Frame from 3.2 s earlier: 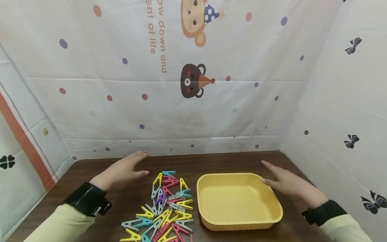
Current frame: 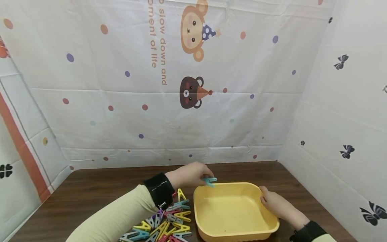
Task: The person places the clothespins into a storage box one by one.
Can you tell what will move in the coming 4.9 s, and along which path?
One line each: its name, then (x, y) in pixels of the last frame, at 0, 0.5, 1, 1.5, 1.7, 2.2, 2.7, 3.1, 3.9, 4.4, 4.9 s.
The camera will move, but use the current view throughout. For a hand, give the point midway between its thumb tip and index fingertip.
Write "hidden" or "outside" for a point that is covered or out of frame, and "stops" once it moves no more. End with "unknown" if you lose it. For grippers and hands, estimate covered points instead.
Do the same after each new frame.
teal clothespin: (210, 181) (220, 197) (222, 210) (227, 207) (233, 207) (244, 202) (250, 205) (249, 207) (248, 206) (243, 205) (243, 205)
left hand: (212, 186) (222, 200) (222, 213) (230, 211) (236, 211) (244, 203) (250, 207) (248, 208) (248, 207) (248, 194) (213, 172)

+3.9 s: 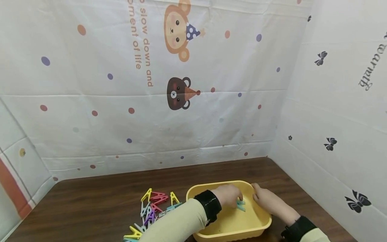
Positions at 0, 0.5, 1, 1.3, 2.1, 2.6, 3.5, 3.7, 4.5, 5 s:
yellow clothespin: (147, 194) (147, 194) (147, 194) (147, 194) (147, 194) (147, 193) (147, 193) (147, 193) (171, 163) (212, 151)
left hand: (240, 205) (240, 192) (204, 173) (171, 176) (149, 190) (149, 195) (151, 194) (151, 194) (174, 164) (216, 154)

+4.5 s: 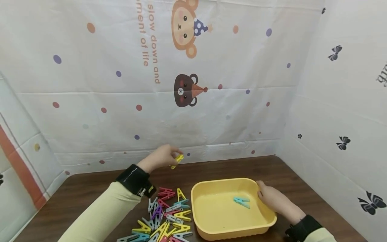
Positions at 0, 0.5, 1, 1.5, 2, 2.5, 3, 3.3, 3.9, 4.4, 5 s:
yellow clothespin: (178, 161) (219, 149) (244, 164) (251, 186) (245, 205) (243, 210) stops
left hand: (181, 161) (223, 152) (247, 165) (252, 190) (247, 208) (245, 213) (244, 212) (244, 212) (232, 180) (189, 171) (168, 188)

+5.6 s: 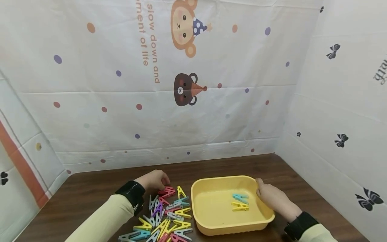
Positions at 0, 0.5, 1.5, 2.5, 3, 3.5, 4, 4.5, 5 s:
red clothespin: (166, 190) (167, 188) (178, 157) (242, 160) (253, 182) (248, 191) (245, 195) stops
left hand: (166, 190) (165, 191) (180, 161) (244, 166) (254, 186) (250, 195) (248, 202) (244, 203) (244, 202)

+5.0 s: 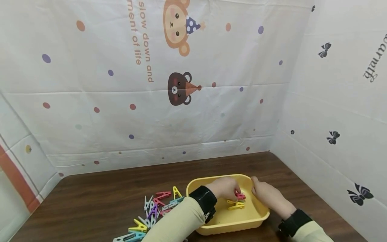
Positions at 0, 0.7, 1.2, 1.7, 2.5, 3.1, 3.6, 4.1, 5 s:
red clothespin: (164, 195) (164, 195) (164, 195) (164, 195) (165, 194) (166, 187) (178, 164) (207, 148) (243, 167)
left hand: (240, 201) (227, 173) (194, 176) (177, 188) (166, 198) (166, 193) (178, 170) (210, 154) (244, 172)

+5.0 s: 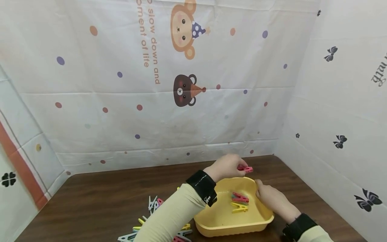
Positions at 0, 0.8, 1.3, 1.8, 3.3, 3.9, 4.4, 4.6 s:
red clothespin: (246, 169) (242, 179) (242, 190) (244, 196) (241, 195) stops
left hand: (247, 174) (244, 184) (244, 196) (246, 203) (218, 164) (182, 184) (181, 196) (181, 198)

